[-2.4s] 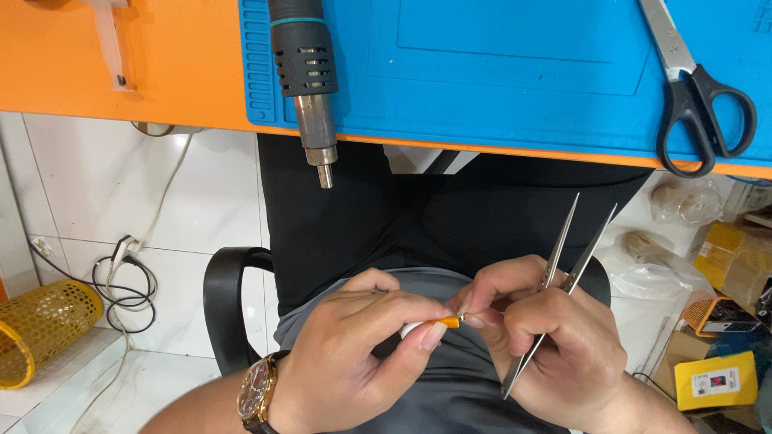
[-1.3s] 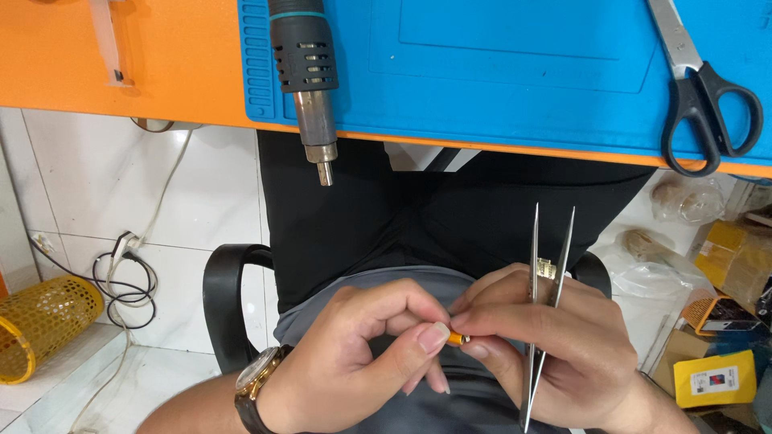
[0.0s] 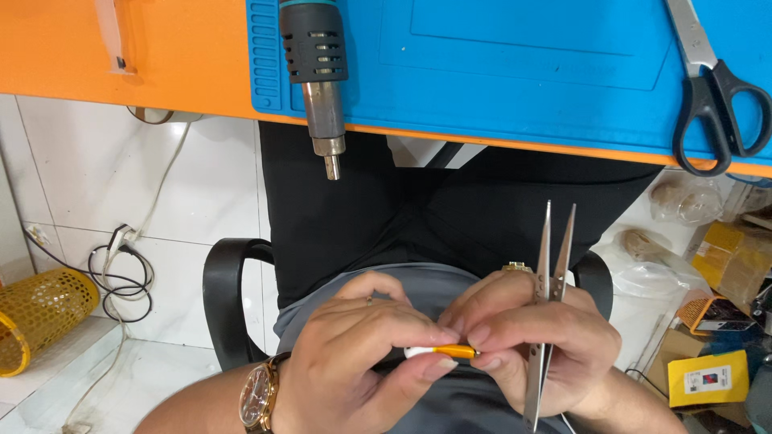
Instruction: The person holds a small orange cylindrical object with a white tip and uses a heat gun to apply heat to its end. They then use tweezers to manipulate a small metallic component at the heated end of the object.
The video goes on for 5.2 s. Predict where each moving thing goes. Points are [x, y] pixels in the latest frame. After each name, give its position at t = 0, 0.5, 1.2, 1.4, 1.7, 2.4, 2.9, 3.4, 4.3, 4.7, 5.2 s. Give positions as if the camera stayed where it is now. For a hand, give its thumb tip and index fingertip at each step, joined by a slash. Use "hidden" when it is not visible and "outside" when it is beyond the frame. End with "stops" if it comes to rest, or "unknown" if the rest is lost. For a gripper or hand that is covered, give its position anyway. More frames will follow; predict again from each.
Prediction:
white earbud with orange-wrapped stem: [446, 351] [363, 249] [332, 202] [331, 199] [339, 209] [390, 330] [394, 336] [399, 339] [407, 349] [414, 356] [404, 355]
metal tweezers: [545, 313] [495, 273] [463, 268] [474, 274] [485, 276] [441, 349] [473, 359] [473, 362] [490, 265] [469, 251] [464, 263]
left hand: [444, 362]/[444, 340] [344, 241]/[356, 257] [314, 195]/[326, 214] [314, 193]/[326, 213] [322, 204]/[334, 217] [379, 320]/[369, 315] [379, 324]/[378, 321] [393, 325]/[380, 317] [400, 344]/[392, 330] [419, 344]/[389, 332] [396, 339]/[385, 331]
right hand: [488, 357]/[476, 341] [528, 307]/[463, 226] [428, 272]/[432, 222] [429, 276]/[441, 236] [443, 273]/[442, 248] [471, 378]/[462, 357] [469, 367]/[456, 348] [468, 361]/[451, 350] [469, 287]/[454, 311] [461, 262]/[447, 300] [456, 278]/[443, 308]

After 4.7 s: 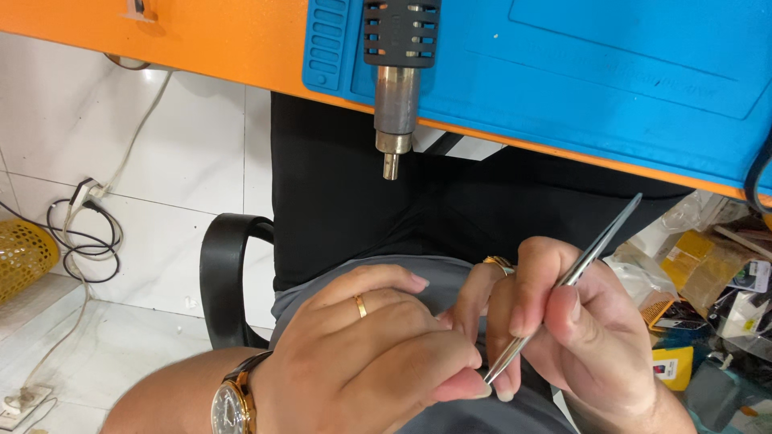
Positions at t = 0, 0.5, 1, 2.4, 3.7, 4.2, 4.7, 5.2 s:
white earbud with orange-wrapped stem: [485, 388] [474, 386] [404, 307] [378, 194] [376, 203] [408, 289] [448, 344] [473, 365]
metal tweezers: [567, 283] [569, 301] [518, 258] [449, 181] [446, 191] [486, 237] [569, 340] [585, 408]
left hand: [488, 374]/[454, 358] [468, 370]/[446, 354] [407, 322]/[414, 300] [380, 200]/[383, 185] [379, 207]/[387, 196] [404, 295]/[416, 274] [432, 332]/[439, 331] [461, 355]/[465, 352]
right hand: [567, 300]/[525, 331] [571, 322]/[528, 342] [505, 281]/[482, 288] [465, 171]/[433, 195] [468, 178]/[441, 189] [505, 227]/[477, 259] [607, 325]/[554, 348] [536, 387]/[493, 358]

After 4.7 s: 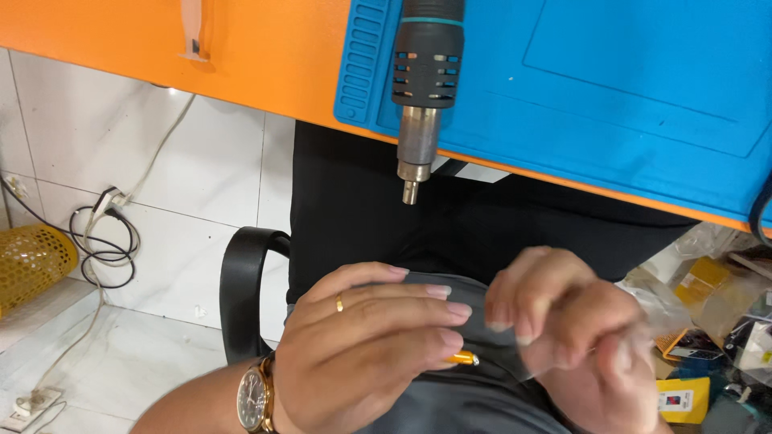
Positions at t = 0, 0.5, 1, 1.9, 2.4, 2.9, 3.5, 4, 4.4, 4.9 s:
white earbud with orange-wrapped stem: [461, 358] [484, 380] [485, 386] [482, 397] [481, 395] [480, 402] [474, 392] stops
metal tweezers: [577, 359] [592, 426] [587, 393] hidden hidden hidden hidden hidden hidden [568, 407]
left hand: [446, 347]/[452, 346] [474, 369]/[476, 367] [467, 382]/[481, 375] [451, 398]/[477, 387] [454, 397]/[475, 382] [460, 401]/[473, 390] [465, 380]/[467, 377] stops
right hand: [613, 346]/[562, 367] [545, 404]/[503, 375] [507, 392]/[501, 385] [501, 376]/[511, 381] [512, 401]/[501, 380] [497, 406]/[515, 391] [497, 396]/[498, 381] [501, 398]/[493, 375] [515, 403]/[508, 382] [513, 398]/[530, 408]

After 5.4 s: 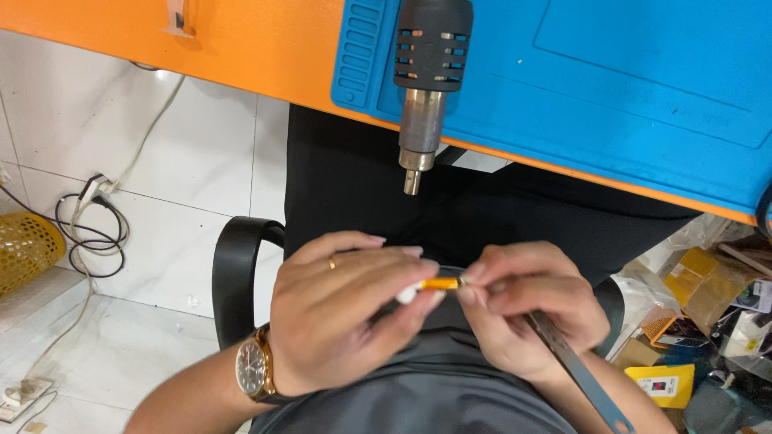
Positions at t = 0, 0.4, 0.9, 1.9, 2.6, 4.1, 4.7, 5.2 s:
white earbud with orange-wrapped stem: [432, 285] [400, 230] [396, 213] [400, 215] [402, 214] [442, 326] [477, 376] [479, 374]
metal tweezers: [562, 352] [517, 281] [509, 259] [516, 261] [507, 261] [519, 389] [558, 397] [559, 391]
left hand: [441, 293]/[433, 269] [406, 235]/[390, 221] [398, 220]/[385, 205] [404, 224]/[389, 206] [406, 226]/[390, 205] [443, 334]/[426, 309] [476, 375]/[457, 364] [481, 370]/[459, 362]
right hand: [465, 287]/[496, 302] [434, 230]/[460, 251] [430, 215]/[459, 234] [434, 214]/[462, 231] [439, 210]/[451, 236] [459, 355]/[468, 343] [508, 378]/[553, 378] [507, 381]/[547, 370]

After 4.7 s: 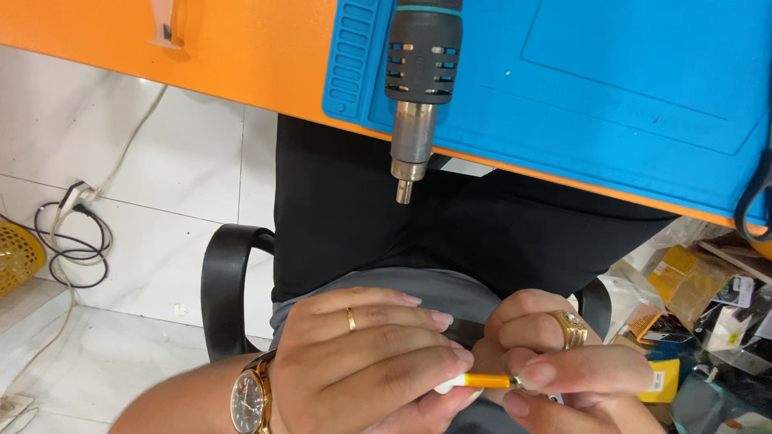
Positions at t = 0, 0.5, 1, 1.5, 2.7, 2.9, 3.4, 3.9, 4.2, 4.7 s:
white earbud with orange-wrapped stem: [476, 380] [479, 378] [477, 375] [451, 321] [471, 334] [458, 333] [471, 367] [468, 364] [466, 359] [465, 357]
metal tweezers: [556, 398] [558, 393] [556, 390] [581, 387] [683, 356] [654, 386] [545, 404] [538, 395] stops
left hand: [477, 379]/[458, 369] [481, 374]/[460, 367] [478, 373]/[459, 364] [449, 325]/[444, 326] [458, 332]/[493, 317] [465, 349]/[462, 326] [486, 384]/[475, 357] [482, 380]/[472, 353] [477, 378]/[467, 353] [475, 370]/[464, 353]
right hand: [506, 380]/[552, 379] [506, 383]/[546, 372] [501, 378]/[548, 369] [505, 330]/[513, 332] [685, 347]/[581, 317] [738, 416]/[647, 392] [555, 414]/[515, 377] [539, 417]/[515, 370] [541, 405]/[505, 356] [539, 398]/[493, 355]

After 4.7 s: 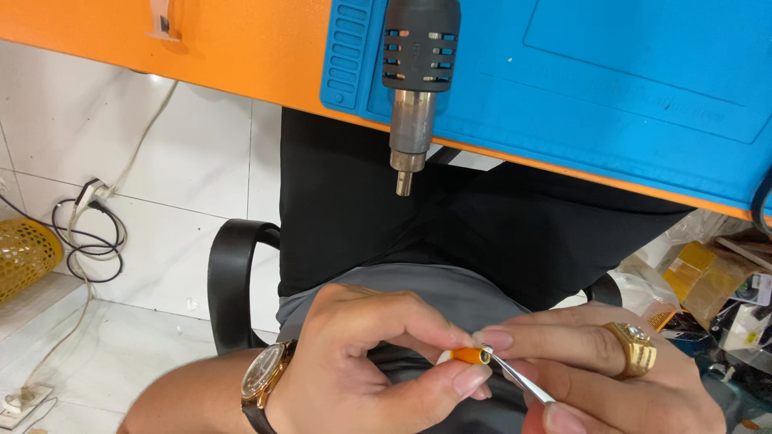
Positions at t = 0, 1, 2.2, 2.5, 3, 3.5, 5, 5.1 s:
white earbud with orange-wrapped stem: [466, 356] [463, 345] [460, 341] [459, 340] [458, 340] [457, 344] [460, 332] [460, 332]
metal tweezers: [538, 393] [532, 384] [535, 377] [536, 376] [537, 376] [532, 380] [530, 369] [531, 369]
left hand: [476, 370]/[465, 352] [478, 362]/[463, 349] [473, 361]/[467, 345] [472, 355]/[463, 344] [469, 357]/[461, 343] [472, 359]/[455, 349] [472, 346]/[453, 342] [473, 346]/[454, 342]
right hand: [543, 399]/[497, 353] [537, 396]/[496, 340] [546, 387]/[505, 345] [545, 382]/[501, 344] [547, 387]/[507, 337] [534, 402]/[542, 393] [536, 383]/[484, 333] [539, 376]/[488, 339]

